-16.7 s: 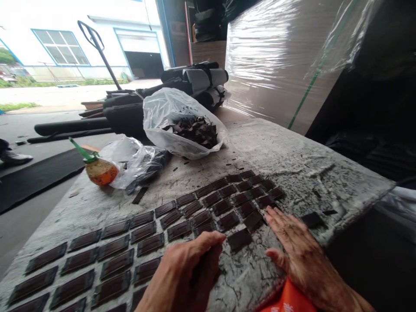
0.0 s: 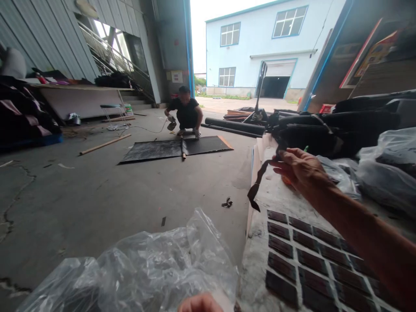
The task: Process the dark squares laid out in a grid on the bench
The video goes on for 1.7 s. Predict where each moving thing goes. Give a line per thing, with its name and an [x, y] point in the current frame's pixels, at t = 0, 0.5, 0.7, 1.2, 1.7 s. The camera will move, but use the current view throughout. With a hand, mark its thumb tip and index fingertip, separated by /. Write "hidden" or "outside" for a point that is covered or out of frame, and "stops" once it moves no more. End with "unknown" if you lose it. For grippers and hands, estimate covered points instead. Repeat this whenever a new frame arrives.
curled dark scrap strip: [257, 182] [240, 187] [248, 202] [231, 224] [231, 224]
stack of dark squares: hidden hidden hidden [193, 254] [209, 283]
right hand: [278, 148]/[272, 152] [234, 172]/[233, 175] [233, 179]/[233, 182] [220, 189]/[222, 194] [231, 258]/[232, 267]

